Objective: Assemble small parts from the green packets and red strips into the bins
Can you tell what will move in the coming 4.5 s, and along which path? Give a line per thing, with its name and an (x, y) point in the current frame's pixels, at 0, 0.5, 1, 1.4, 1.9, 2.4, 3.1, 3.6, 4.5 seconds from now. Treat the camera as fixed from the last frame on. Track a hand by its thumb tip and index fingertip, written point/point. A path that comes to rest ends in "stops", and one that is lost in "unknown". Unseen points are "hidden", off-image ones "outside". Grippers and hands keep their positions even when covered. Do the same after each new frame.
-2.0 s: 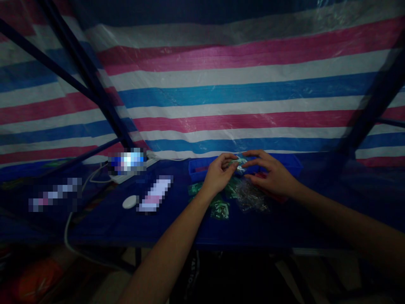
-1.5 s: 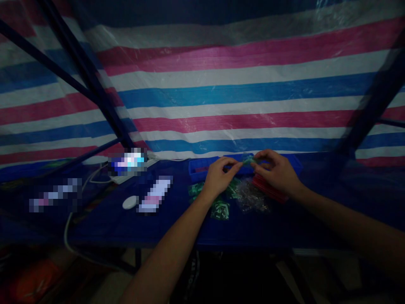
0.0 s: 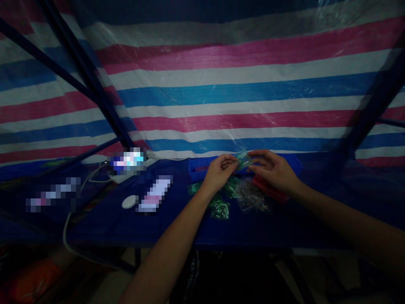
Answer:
small packet of green parts: (242, 159) (240, 162) (243, 159) (270, 145) hidden hidden hidden hidden hidden
small packet of green parts: hidden hidden hidden hidden hidden (232, 162) (244, 163) stops
left hand: (240, 164)/(237, 161) (245, 168)/(244, 167) (243, 165)/(244, 164) (230, 158)/(232, 159) (238, 180)/(239, 174) (230, 160)/(233, 153) (239, 160)/(244, 157) (240, 167)/(238, 162) (240, 167)/(240, 164)
right hand: (250, 169)/(249, 156) (250, 169)/(245, 164) (253, 164)/(247, 165) (270, 150)/(268, 146) (265, 160)/(266, 164) (257, 160)/(254, 153) (255, 166)/(246, 162) stops

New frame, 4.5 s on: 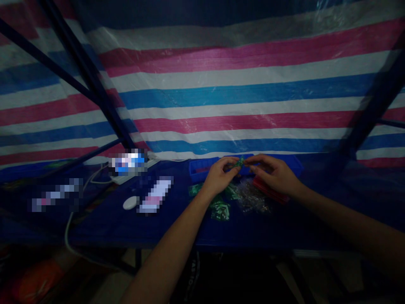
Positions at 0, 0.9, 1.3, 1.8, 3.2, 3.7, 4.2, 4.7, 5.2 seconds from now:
small packet of green parts: (241, 163) (252, 161) (240, 166) (246, 165) (241, 164) (248, 159) (273, 149) (270, 158) hidden
left hand: (240, 168)/(240, 165) (248, 171)/(246, 155) (241, 166)/(239, 158) (243, 165)/(245, 159) (244, 169)/(242, 169) (242, 166)/(239, 163) (245, 186)/(246, 178) (242, 184)/(246, 179) (242, 183)/(244, 180)
right hand: (252, 168)/(246, 162) (253, 168)/(255, 161) (251, 170)/(250, 157) (255, 167)/(251, 162) (249, 171)/(248, 158) (256, 161)/(257, 150) (276, 150)/(272, 147) (273, 159)/(270, 159) (265, 162)/(266, 164)

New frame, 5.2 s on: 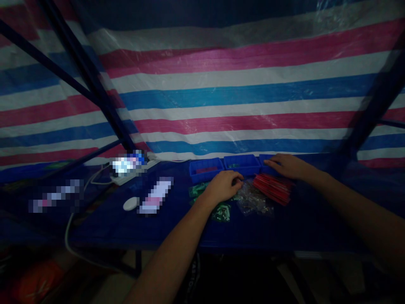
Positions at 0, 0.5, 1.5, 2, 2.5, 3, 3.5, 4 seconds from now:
small packet of green parts: hidden hidden (249, 152) (240, 165) hidden hidden hidden hidden
left hand: (242, 184)/(245, 180) (242, 183)/(244, 180) (242, 184)/(244, 181) (240, 179)/(241, 178) (239, 175)/(244, 174) (247, 175)/(242, 168) (247, 182)/(243, 167) (248, 184)/(248, 172)
right hand: (266, 163)/(266, 164) (266, 161)/(269, 167) (258, 148)/(251, 155) (253, 165)/(247, 164) (252, 171)/(245, 168) (251, 173)/(249, 160) (250, 177)/(246, 165) (249, 181)/(244, 168)

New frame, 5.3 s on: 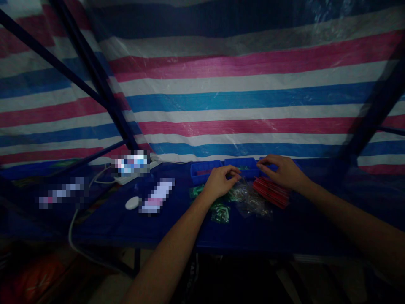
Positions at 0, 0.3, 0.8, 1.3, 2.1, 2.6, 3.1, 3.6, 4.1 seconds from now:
small clear packet of parts: (241, 179) (247, 174) (248, 173) (248, 173) (247, 171) (244, 173) (244, 172) (247, 171) (270, 150)
left hand: (240, 178)/(242, 174) (245, 173)/(244, 165) (246, 175)/(245, 171) (246, 172)/(246, 173) (246, 172)/(248, 170) (241, 168)/(249, 168) (244, 175)/(243, 159) (247, 175)/(245, 156) (247, 185)/(244, 181)
right hand: (261, 166)/(257, 166) (250, 182)/(246, 168) (252, 175)/(251, 167) (252, 173)/(252, 165) (253, 170)/(254, 156) (253, 175)/(248, 175) (252, 175)/(246, 166) (252, 175)/(250, 170) (274, 149)/(275, 146)

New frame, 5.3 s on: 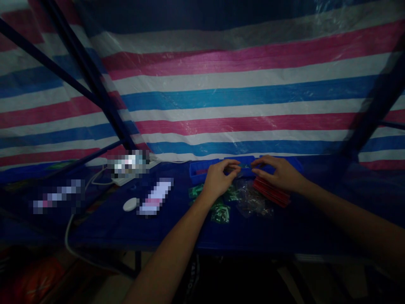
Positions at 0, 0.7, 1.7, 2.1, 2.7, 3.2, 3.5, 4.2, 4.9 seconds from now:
small clear packet of parts: (244, 170) (247, 171) (247, 166) (251, 170) (246, 170) (244, 173) (244, 170) (247, 170) (254, 160)
left hand: (240, 170)/(242, 164) (247, 175)/(246, 167) (242, 169)/(240, 162) (253, 177)/(252, 167) (247, 173)/(252, 169) (240, 167)/(246, 167) (242, 173)/(244, 163) (246, 173)/(243, 154) (242, 173)/(245, 168)
right hand: (255, 173)/(251, 167) (251, 174)/(250, 165) (254, 168)/(256, 161) (251, 175)/(250, 164) (252, 172)/(250, 159) (251, 178)/(246, 177) (251, 173)/(249, 169) (251, 174)/(249, 171) (258, 164)/(256, 163)

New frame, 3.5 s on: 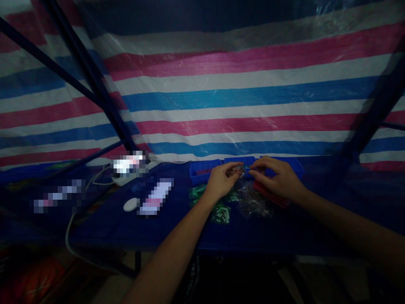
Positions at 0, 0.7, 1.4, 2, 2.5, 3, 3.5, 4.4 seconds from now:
small clear packet of parts: (244, 171) (248, 171) (254, 161) hidden hidden hidden hidden hidden
small clear packet of parts: hidden hidden hidden (240, 179) (248, 175) (248, 173) (249, 174) (244, 169)
left hand: (243, 173)/(245, 164) (247, 174)/(243, 154) (242, 174)/(246, 168) (240, 179)/(243, 174) (248, 174)/(246, 166) (247, 171)/(242, 163) (249, 179)/(254, 170) (243, 173)/(247, 164)
right hand: (252, 174)/(249, 170) (252, 175)/(250, 172) (258, 165)/(256, 164) (266, 162)/(267, 162) (250, 178)/(248, 177) (251, 174)/(248, 174) (252, 177)/(246, 176) (253, 173)/(247, 166)

